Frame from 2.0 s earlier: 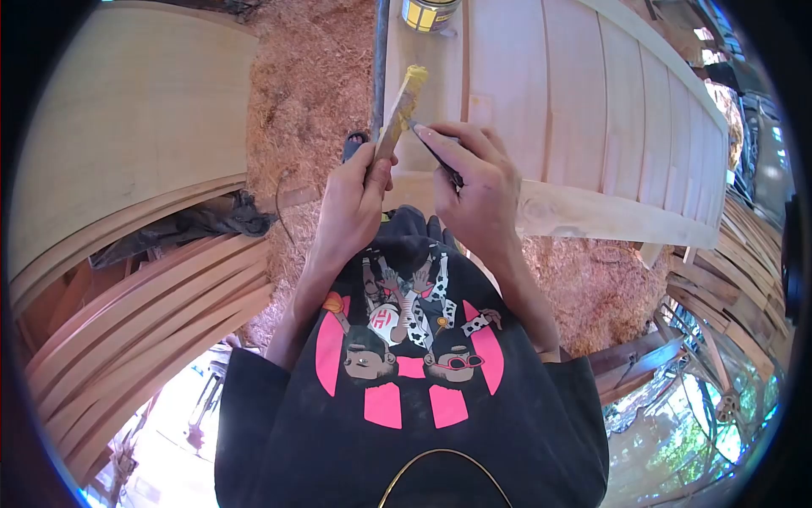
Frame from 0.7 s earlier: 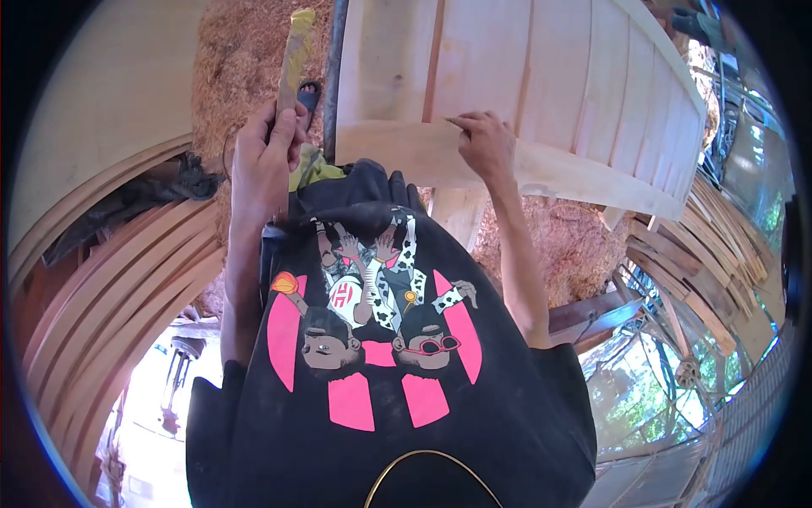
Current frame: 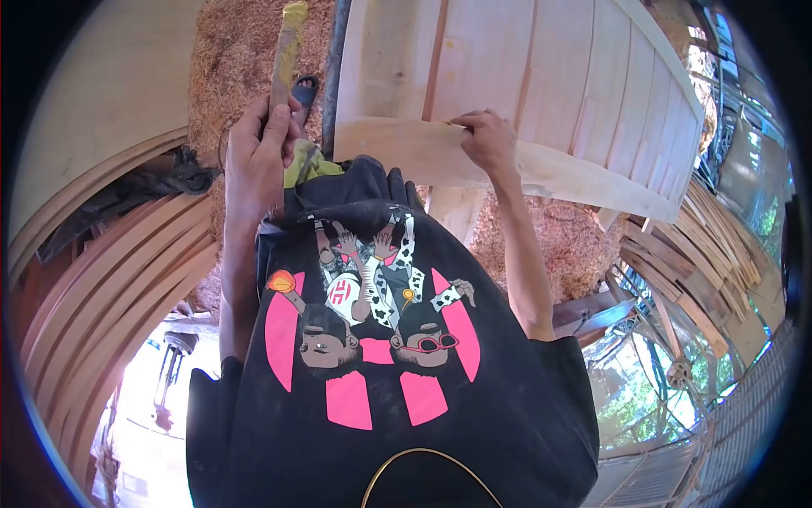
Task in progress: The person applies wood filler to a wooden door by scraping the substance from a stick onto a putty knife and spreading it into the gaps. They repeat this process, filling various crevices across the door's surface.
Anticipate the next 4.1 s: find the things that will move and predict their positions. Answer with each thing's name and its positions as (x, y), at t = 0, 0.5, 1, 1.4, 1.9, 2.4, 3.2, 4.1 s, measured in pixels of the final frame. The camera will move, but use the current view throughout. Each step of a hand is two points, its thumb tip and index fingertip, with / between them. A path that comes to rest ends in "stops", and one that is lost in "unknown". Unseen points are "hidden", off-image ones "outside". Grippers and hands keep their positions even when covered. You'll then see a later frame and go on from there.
wooden stick with yellow filler: (293, 64) (291, 61) (291, 63) (276, 74) (265, 78) (278, 70) (278, 67) (330, 54)
dark flat putty scraper: (462, 126) (463, 126) (452, 119) (454, 108) (462, 103) (469, 116) (456, 117) (464, 97)
right hand: (466, 132)/(452, 123) (469, 133)/(456, 124) (466, 124)/(448, 118) (458, 124)/(442, 122) (471, 126)/(457, 125) (482, 121)/(461, 114) (466, 128)/(445, 118) (465, 109)/(459, 78)

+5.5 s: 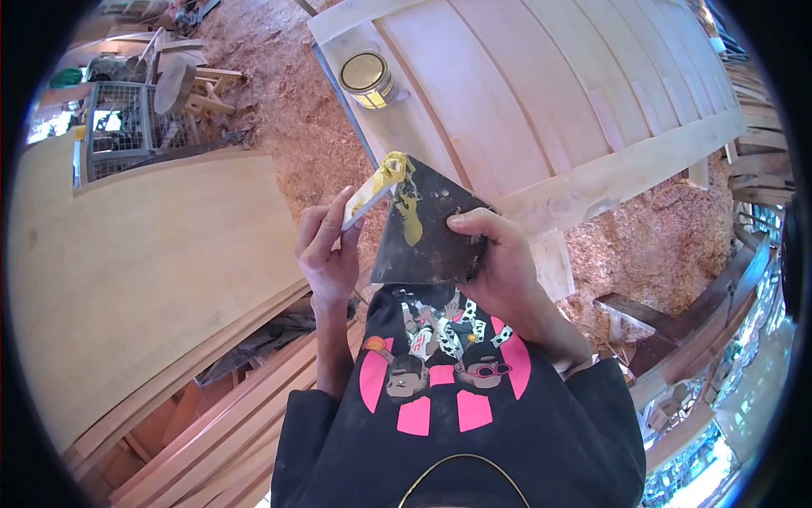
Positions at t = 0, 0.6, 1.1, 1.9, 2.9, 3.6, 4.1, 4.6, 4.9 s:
wooden stick with yellow filler: (365, 197) (388, 188) (362, 203) (355, 204) (346, 207) (345, 211) (340, 213) stops
dark flat putty scraper: (429, 229) (450, 228) (566, 154) (553, 141) (554, 127) (537, 110) stops
left hand: (358, 218)/(346, 187) (369, 215)/(367, 185) (360, 228)/(349, 215) (353, 232)/(342, 214) (347, 233)/(337, 220) (345, 237)/(334, 226) (344, 240)/(332, 226) stops
right hand: (456, 219)/(422, 205) (481, 223)/(449, 192) (569, 159)/(563, 147) (559, 149)/(549, 140) (554, 135)/(545, 128) (541, 116)/(530, 110) (545, 116)/(535, 109) (549, 116)/(536, 110) (546, 123)/(533, 115)

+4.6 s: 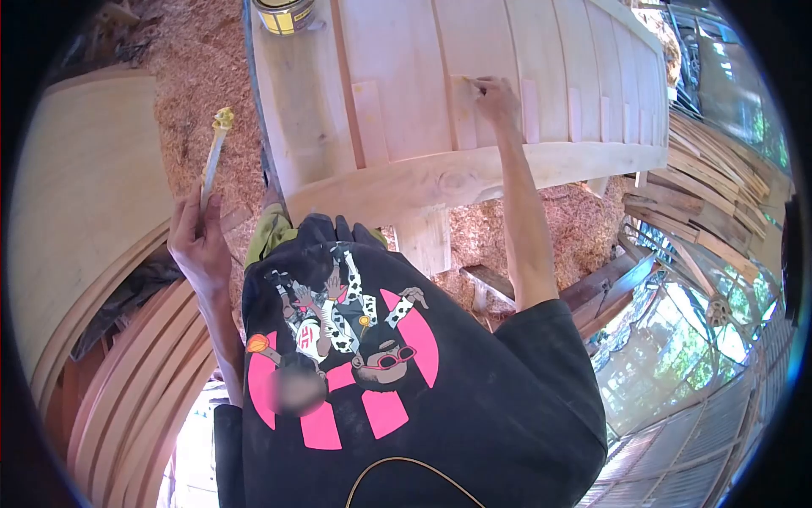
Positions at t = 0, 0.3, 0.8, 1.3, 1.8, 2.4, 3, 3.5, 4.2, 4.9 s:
wooden stick with yellow filler: (212, 160) (212, 161) (212, 159) (217, 158) (216, 161) (216, 163) (308, 127) (278, 117) (272, 120) (242, 145)
dark flat putty scraper: (477, 86) (474, 88) (480, 89) (477, 84) (464, 89) (474, 89) (353, 129) (371, 137) (443, 150) (474, 153)
left hand: (212, 198)/(198, 179) (210, 199)/(197, 180) (211, 199)/(197, 179) (216, 198)/(202, 178) (215, 201)/(201, 180) (214, 201)/(200, 182) (297, 167)/(318, 184) (275, 169)/(294, 185) (265, 173)/(280, 180) (241, 187)/(258, 191)
right hand: (484, 93)/(471, 82) (477, 98)/(466, 86) (487, 94)/(473, 82) (483, 88)/(468, 81) (473, 99)/(458, 89) (479, 94)/(468, 84) (352, 172)/(326, 142) (376, 175)/(348, 144) (459, 160)/(448, 128) (475, 165)/(465, 152)

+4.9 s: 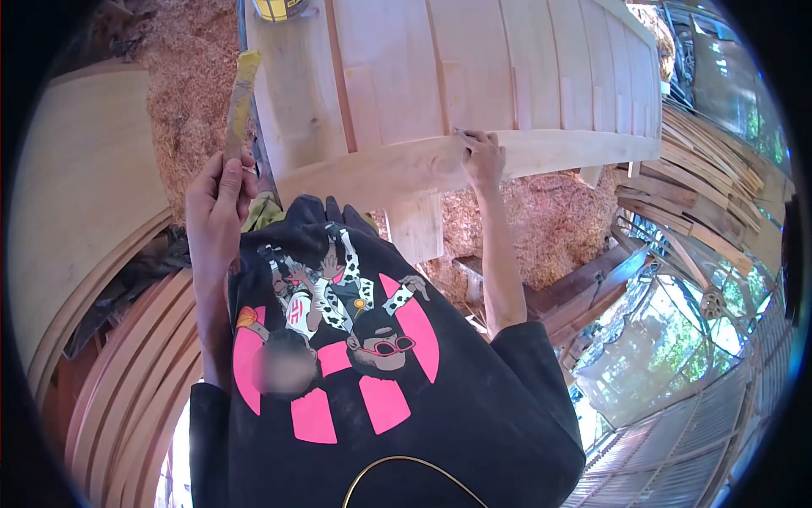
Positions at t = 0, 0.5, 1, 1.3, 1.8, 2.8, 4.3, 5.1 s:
wooden stick with yellow filler: (237, 117) (225, 119) (248, 132) (293, 129) (263, 118) (248, 128) (247, 137) (245, 134)
dark flat putty scraper: (467, 136) (470, 134) (461, 121) (456, 214) (475, 226) (442, 81) (448, 77) (447, 76)
left hand: (234, 159)/(252, 164) (226, 159)/(243, 163) (246, 163)/(257, 170) (285, 150)/(290, 158) (273, 131)/(260, 135) (257, 142)/(245, 143) (254, 147)/(240, 144) (253, 150)/(239, 146)
right hand: (468, 148)/(458, 135) (476, 139)/(464, 130) (471, 131)/(474, 109) (470, 220)/(470, 200) (485, 227)/(486, 209) (455, 98)/(438, 97) (460, 90)/(446, 94) (460, 88)/(446, 93)

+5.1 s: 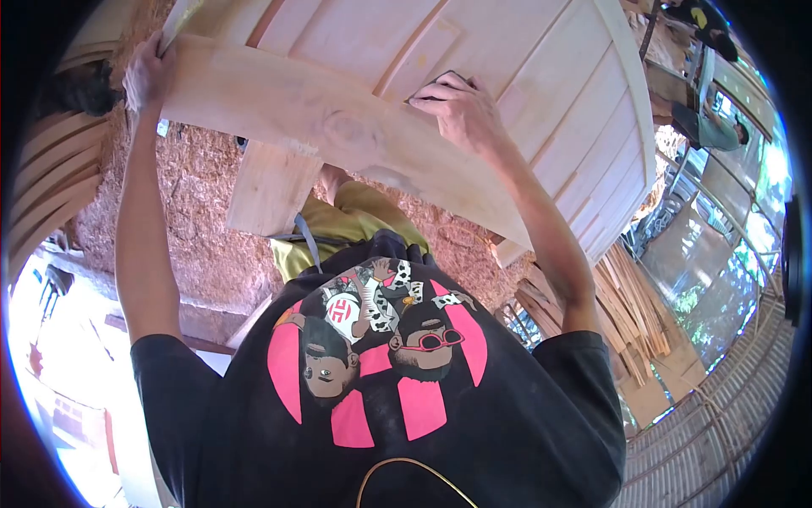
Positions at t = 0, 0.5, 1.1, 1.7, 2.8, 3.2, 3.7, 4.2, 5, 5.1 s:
wooden stick with yellow filler: (176, 19) (192, 21) (209, 40) (213, 41) (301, 7) (380, 21) (510, 61) (525, 79) (439, 23) (429, 21)
dark flat putty scraper: (435, 88) (455, 142) (488, 90) (481, 49) (486, 41) (501, 73) (549, 114) (567, 147) (534, 119) (531, 117)
left hand: (169, 43)/(162, 31) (182, 40)/(168, 36) (204, 61)/(202, 68) (209, 61)/(202, 76) (291, 37)/(291, 59) (366, 55)/(365, 63) (483, 83)/(482, 103) (494, 107)/(481, 105) (412, 62)/(406, 66) (406, 62)/(398, 65)
right hand: (439, 112)/(418, 106) (461, 152)/(453, 128) (487, 99)/(482, 82) (481, 60)/(469, 45) (487, 56)/(468, 40) (498, 81)/(497, 53) (506, 142)/(531, 111) (560, 164)/(575, 128) (535, 128)/(533, 111) (531, 128)/(529, 112)

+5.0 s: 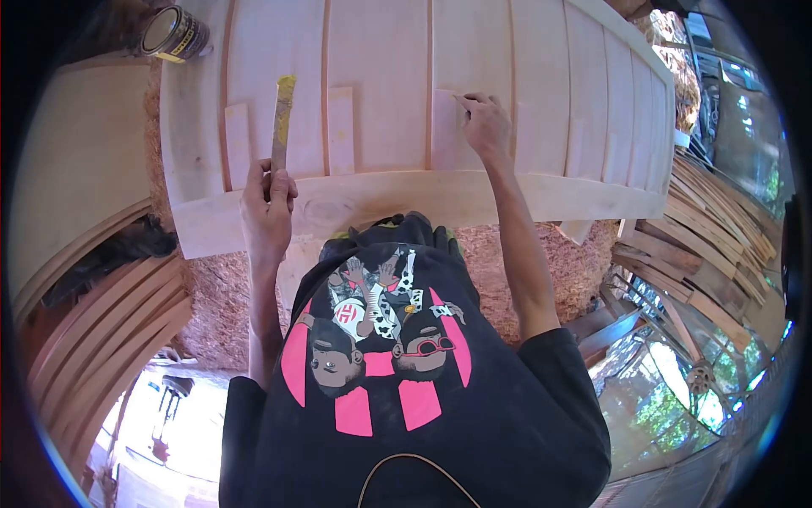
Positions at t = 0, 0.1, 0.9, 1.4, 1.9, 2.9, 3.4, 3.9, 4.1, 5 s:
dark flat putty scraper: (464, 105) (462, 105) (463, 100) (454, 100) (456, 99) (451, 99) (452, 103) (454, 100) (460, 98) (460, 128)
right hand: (470, 112)/(459, 99) (468, 114)/(457, 102) (473, 108)/(457, 97) (461, 110)/(446, 99) (465, 107)/(452, 98) (459, 108)/(445, 99) (459, 110)/(445, 100) (464, 105)/(448, 95) (469, 105)/(453, 95) (464, 136)/(447, 125)

